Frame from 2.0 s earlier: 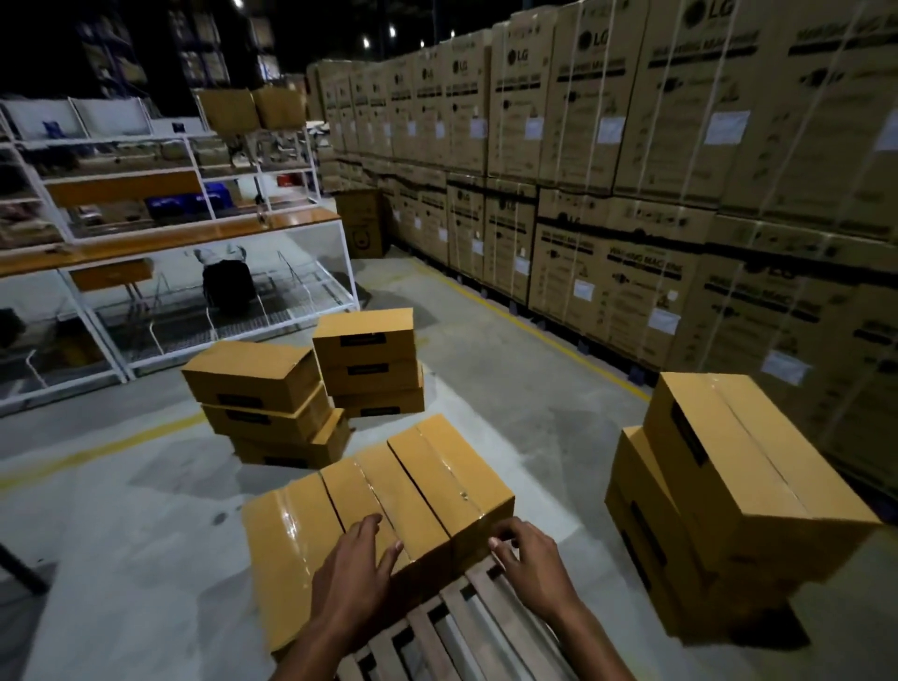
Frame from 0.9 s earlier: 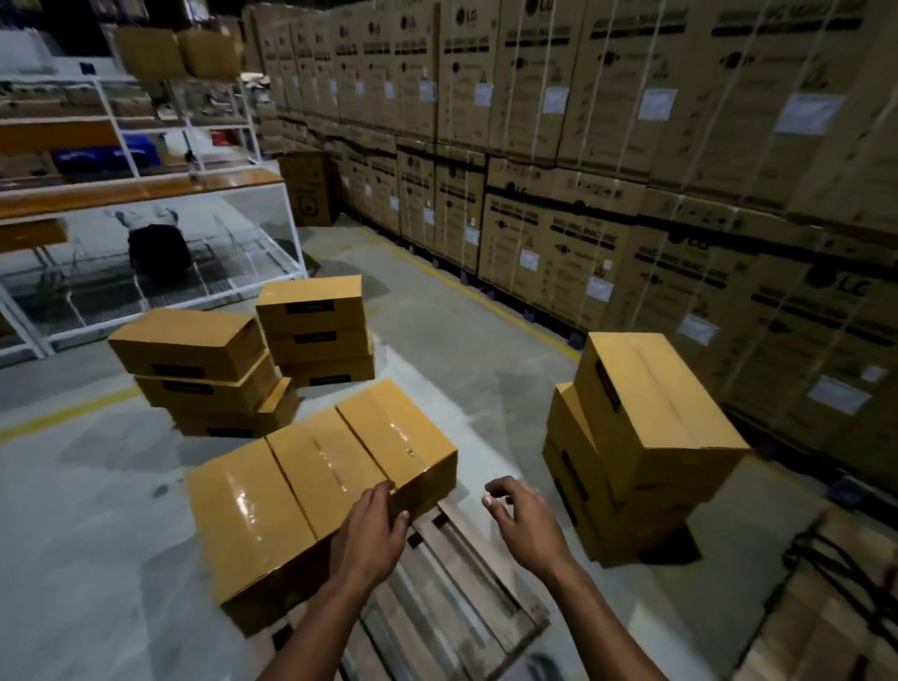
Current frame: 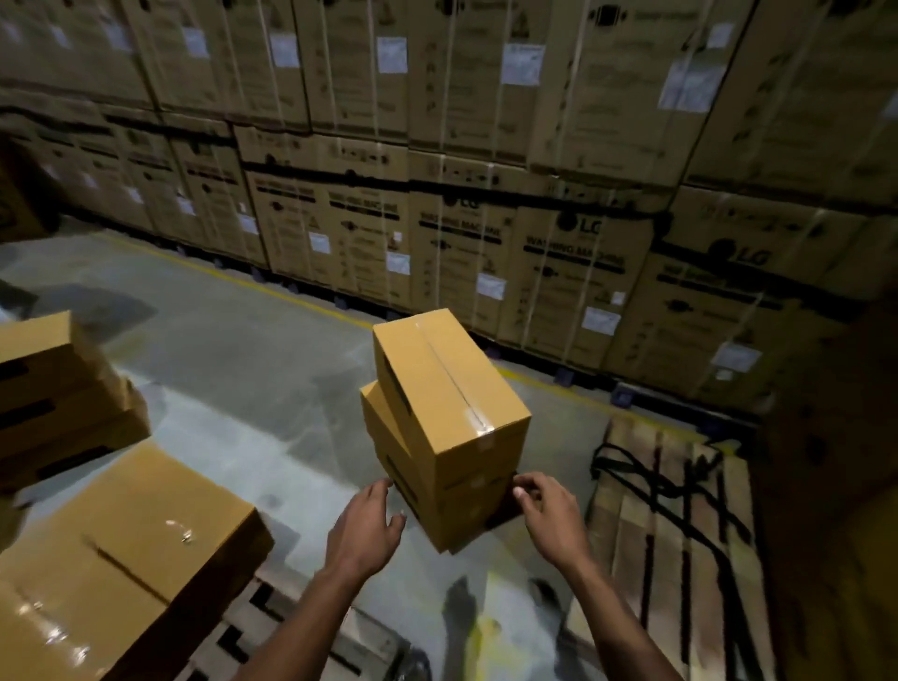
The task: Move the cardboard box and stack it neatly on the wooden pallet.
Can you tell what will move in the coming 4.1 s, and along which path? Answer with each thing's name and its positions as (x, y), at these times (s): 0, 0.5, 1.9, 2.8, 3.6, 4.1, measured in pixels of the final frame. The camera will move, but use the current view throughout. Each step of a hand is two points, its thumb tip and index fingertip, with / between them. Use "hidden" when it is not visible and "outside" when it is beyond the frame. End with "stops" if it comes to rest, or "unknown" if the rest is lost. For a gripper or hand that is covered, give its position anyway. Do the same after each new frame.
taped brown cardboard box: (446, 393) (446, 393) (447, 377) (371, 361) outside outside
left hand: (404, 507)/(390, 478) (442, 405)/(428, 389) (438, 375)/(417, 383) (362, 385)/(336, 387) outside outside
right hand: (518, 488)/(514, 482) (517, 384)/(515, 381) (492, 335)/(492, 342) (437, 318)/(429, 304) (192, 611)/(186, 560) outside

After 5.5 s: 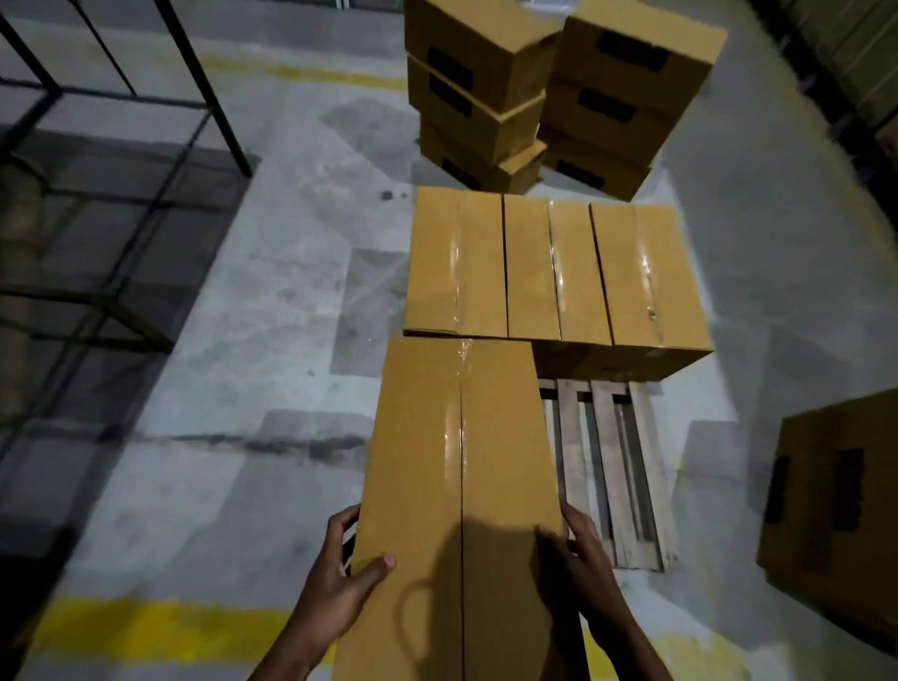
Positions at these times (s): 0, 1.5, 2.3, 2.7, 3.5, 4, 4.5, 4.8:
taped brown cardboard box: (462, 498) (452, 453) (452, 447) (452, 444) (453, 433) stops
left hand: (392, 552)/(369, 507) (404, 490)/(393, 460) (403, 488)/(391, 458) (403, 487)/(391, 468) unknown
right hand: (542, 521)/(548, 492) (501, 477)/(510, 452) (501, 476)/(508, 450) (499, 479)/(504, 466) (500, 507)/(495, 520) unknown

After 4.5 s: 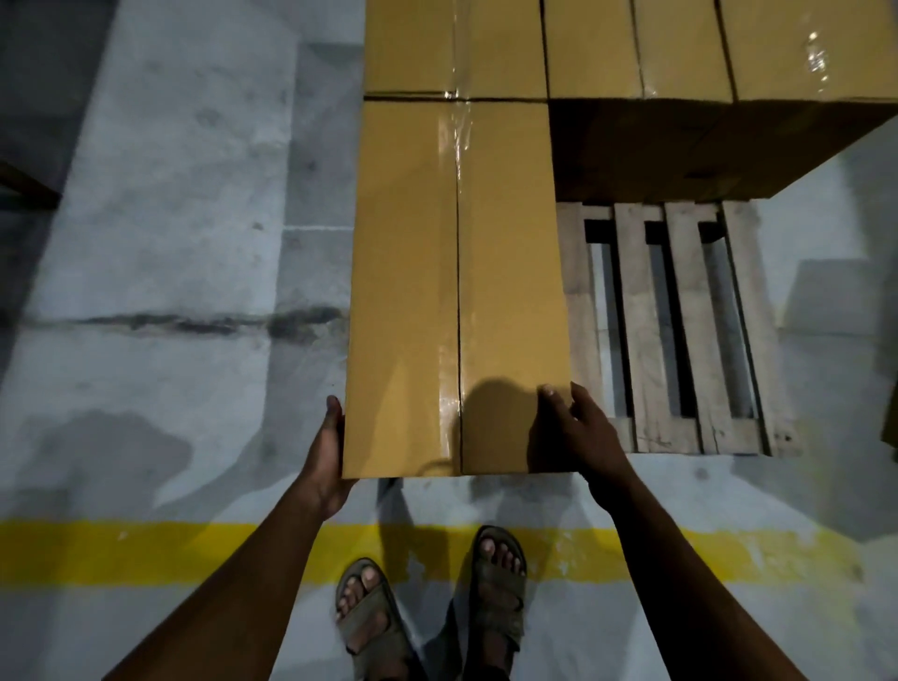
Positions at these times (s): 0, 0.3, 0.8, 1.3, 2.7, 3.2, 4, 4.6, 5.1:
left hand: (342, 402)/(380, 407) (311, 370)/(354, 390) unknown
right hand: (542, 386)/(543, 395) (586, 454)/(580, 443) outside unknown

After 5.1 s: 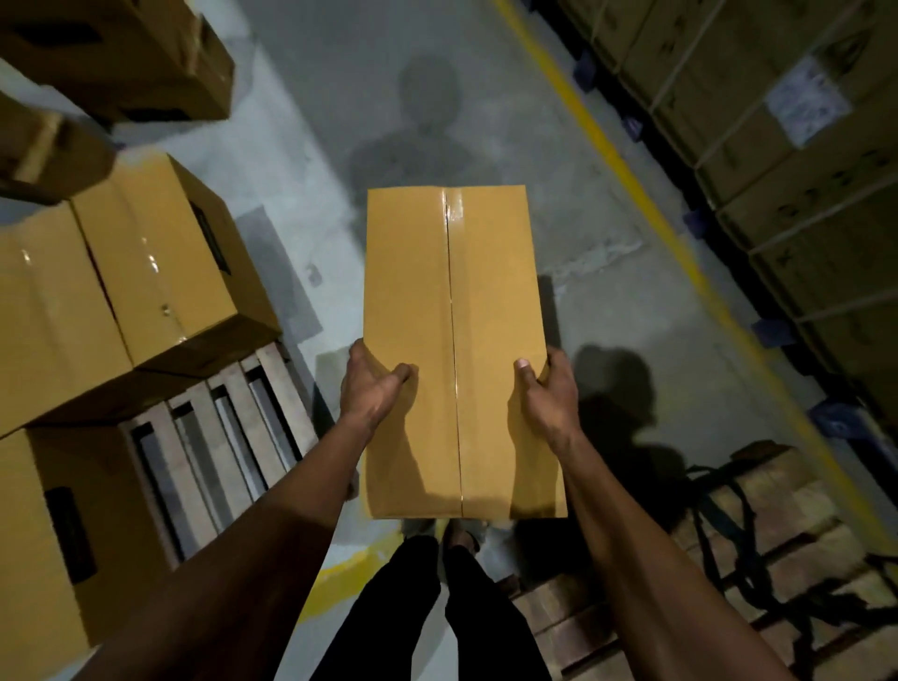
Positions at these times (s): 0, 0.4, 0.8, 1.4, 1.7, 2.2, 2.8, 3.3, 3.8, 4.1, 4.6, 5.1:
taped brown cardboard box: (456, 348) (408, 367) (330, 422) (193, 529) (175, 541) (176, 536) (194, 497) (200, 483) (199, 476) (203, 471) (208, 464) (209, 464)
left hand: (411, 361)/(366, 340) (341, 406)/(292, 378) (204, 510)/(164, 475) outside outside (19, 627)/outside (67, 566)/(32, 562) (73, 548)/(33, 543) (96, 592)/(43, 571) (107, 651)/(64, 601) (111, 642)/(62, 600) (110, 636)/(64, 600)
right hand: (521, 357)/(541, 347) (470, 390)/(499, 369) (340, 478)/(374, 457) (133, 588)/(163, 561) (111, 583)/(135, 561) (104, 563)/(128, 555) (133, 517)/(151, 502) (143, 502)/(157, 485) (141, 536)/(167, 524) (158, 556)/(199, 547) (177, 548)/(209, 537) (182, 547)/(202, 533)

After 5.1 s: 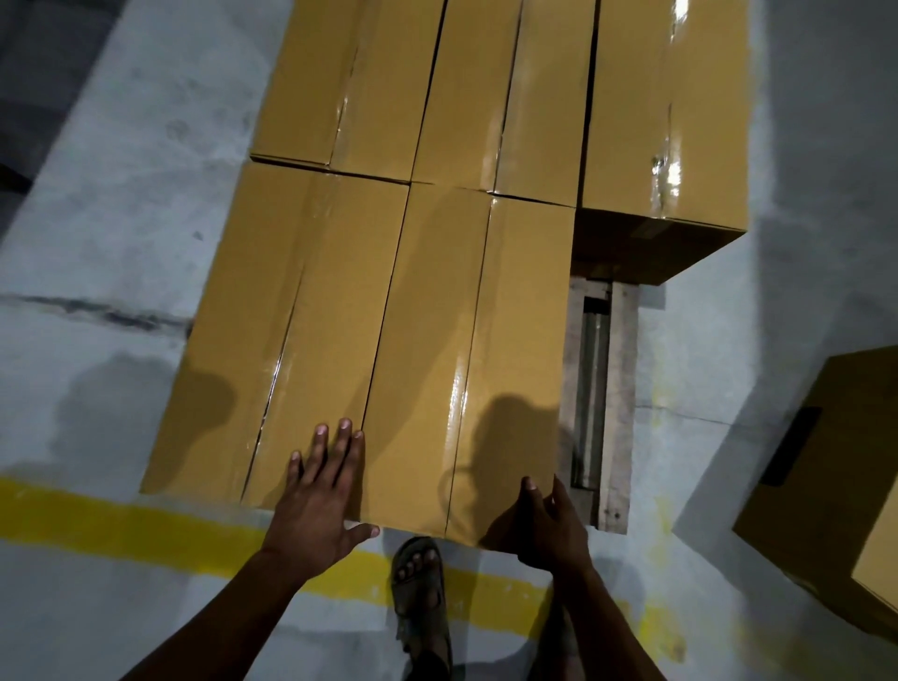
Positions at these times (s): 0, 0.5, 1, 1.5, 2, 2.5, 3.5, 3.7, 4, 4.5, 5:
taped brown cardboard box: (466, 365) (461, 360) (444, 342) (407, 341) stops
taped brown cardboard box: (838, 489) (838, 489) (838, 489) (838, 489) (838, 489) (835, 455) (707, 483) (684, 482) (691, 480) (690, 512) (645, 450)
left hand: (382, 531)/(352, 435) (372, 536)/(351, 436) (362, 527)/(352, 438) (517, 512)/(507, 448) (848, 531)/(833, 467) outside/(885, 529) (770, 547)/(746, 556) (818, 541)/(760, 498) (856, 525)/(782, 470) (884, 574)/(820, 521) (816, 531)/(748, 477)
right hand: (526, 482)/(533, 473) (524, 479)/(538, 469) (528, 502)/(537, 477) (660, 518)/(653, 505) outside outside outside outside outside outside outside

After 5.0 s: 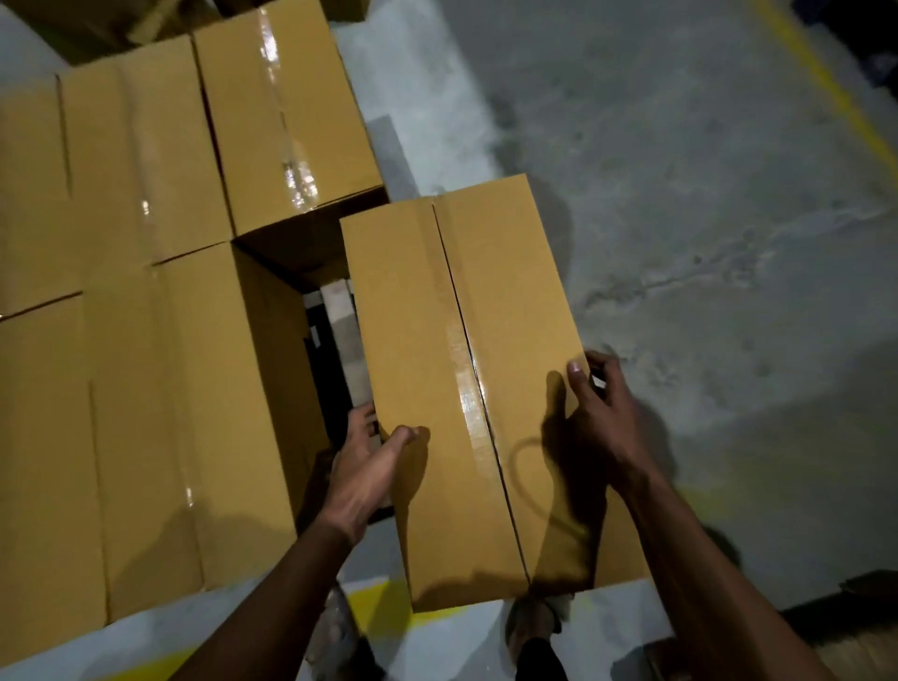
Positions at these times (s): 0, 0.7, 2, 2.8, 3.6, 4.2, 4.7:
taped brown cardboard box: (481, 393) (405, 375) (386, 368) (378, 358) (368, 359) (300, 387) (300, 387)
left hand: (416, 423)/(388, 401) (293, 423)/(261, 399) (319, 562)/(272, 479) (319, 555)/(278, 480) (317, 554)/(273, 476) (180, 517)/(157, 450) outside
right hand: (575, 364)/(576, 352) (446, 337)/(453, 328) (429, 386)/(447, 383) (431, 380)/(447, 361) (422, 414)/(455, 394) (361, 503)/(394, 453) outside

